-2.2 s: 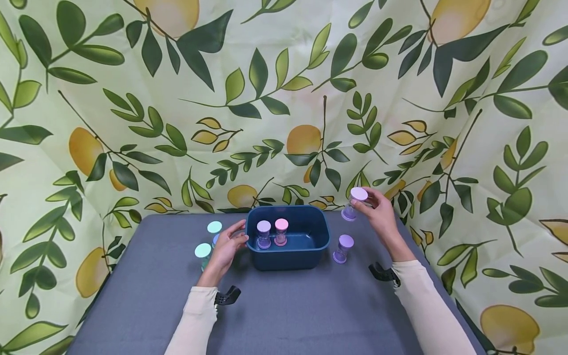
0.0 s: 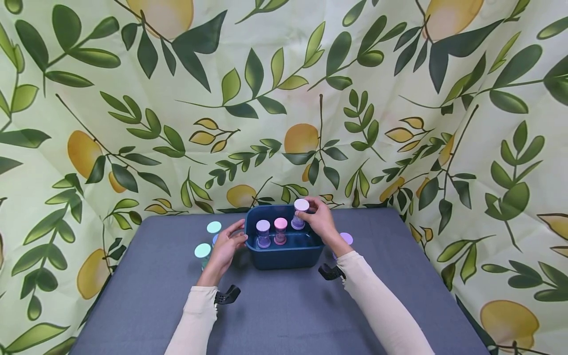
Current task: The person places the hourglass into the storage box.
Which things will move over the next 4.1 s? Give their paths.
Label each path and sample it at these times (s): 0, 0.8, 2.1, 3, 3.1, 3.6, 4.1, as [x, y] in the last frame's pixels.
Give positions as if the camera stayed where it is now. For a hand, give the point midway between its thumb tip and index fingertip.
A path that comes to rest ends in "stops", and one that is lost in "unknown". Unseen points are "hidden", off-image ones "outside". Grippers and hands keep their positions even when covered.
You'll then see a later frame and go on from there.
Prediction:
purple hourglass: [299, 214] [298, 220] [296, 229] stops
right hand: [302, 208] [300, 215] [300, 225] [301, 225] [301, 225] [300, 223] [303, 216]

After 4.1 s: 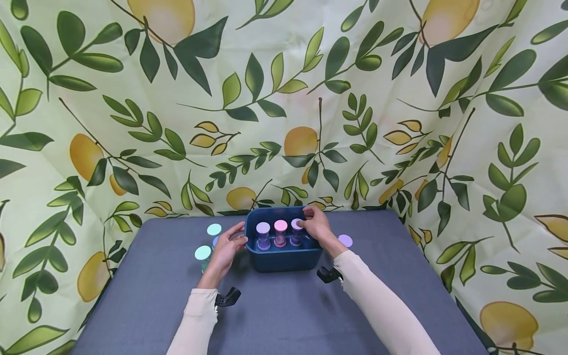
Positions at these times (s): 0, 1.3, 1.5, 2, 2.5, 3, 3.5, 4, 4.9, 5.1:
purple hourglass: [343, 245] [343, 245] [343, 245] [343, 245] [343, 245] [340, 247] [340, 247] [340, 248] [346, 238] [347, 232]
right hand: [303, 218] [335, 217] [342, 219] [353, 225] [352, 236] [351, 243] [348, 244] [347, 243] [354, 231] [355, 226]

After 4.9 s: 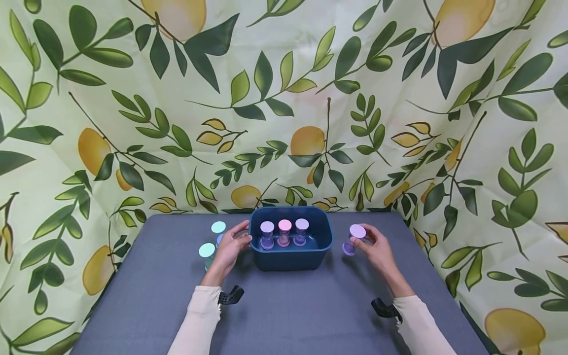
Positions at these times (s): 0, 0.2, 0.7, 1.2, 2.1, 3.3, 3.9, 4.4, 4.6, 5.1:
purple hourglass: [353, 240] [354, 234] [354, 225] [347, 221] [322, 219] [298, 226] [286, 230] [277, 234] [275, 236] [270, 240]
right hand: [359, 233] [361, 228] [361, 217] [353, 212] [327, 212] [299, 218] [287, 226] [277, 230] [274, 231] [269, 240]

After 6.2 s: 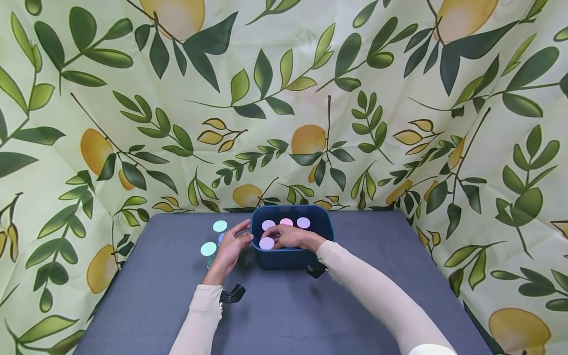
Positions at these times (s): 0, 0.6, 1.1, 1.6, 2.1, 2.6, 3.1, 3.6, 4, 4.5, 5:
right hand: [268, 247] [270, 247] [269, 246] [274, 239] [281, 228] [296, 217] [322, 210] [338, 212] [342, 219] [338, 223] [335, 224]

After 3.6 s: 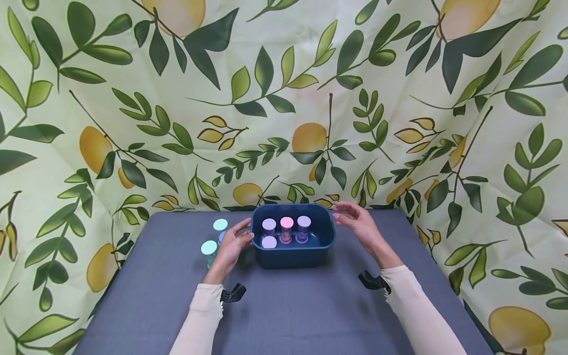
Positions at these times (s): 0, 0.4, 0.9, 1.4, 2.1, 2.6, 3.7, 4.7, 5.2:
left hand: [254, 228] [254, 227] [254, 228] [253, 228] [253, 226] [246, 223] [206, 246] [211, 252] [207, 253]
right hand: [339, 211] [343, 218] [338, 222] stops

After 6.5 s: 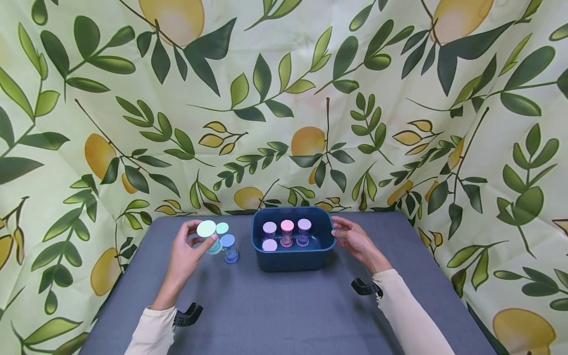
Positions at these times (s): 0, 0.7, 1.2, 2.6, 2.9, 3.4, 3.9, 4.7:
green hourglass: [210, 238] [245, 226] [273, 224] [307, 237] [310, 238] [315, 243] stops
left hand: [210, 231] [246, 220] [275, 218] [311, 234] [316, 237] [320, 246] stops

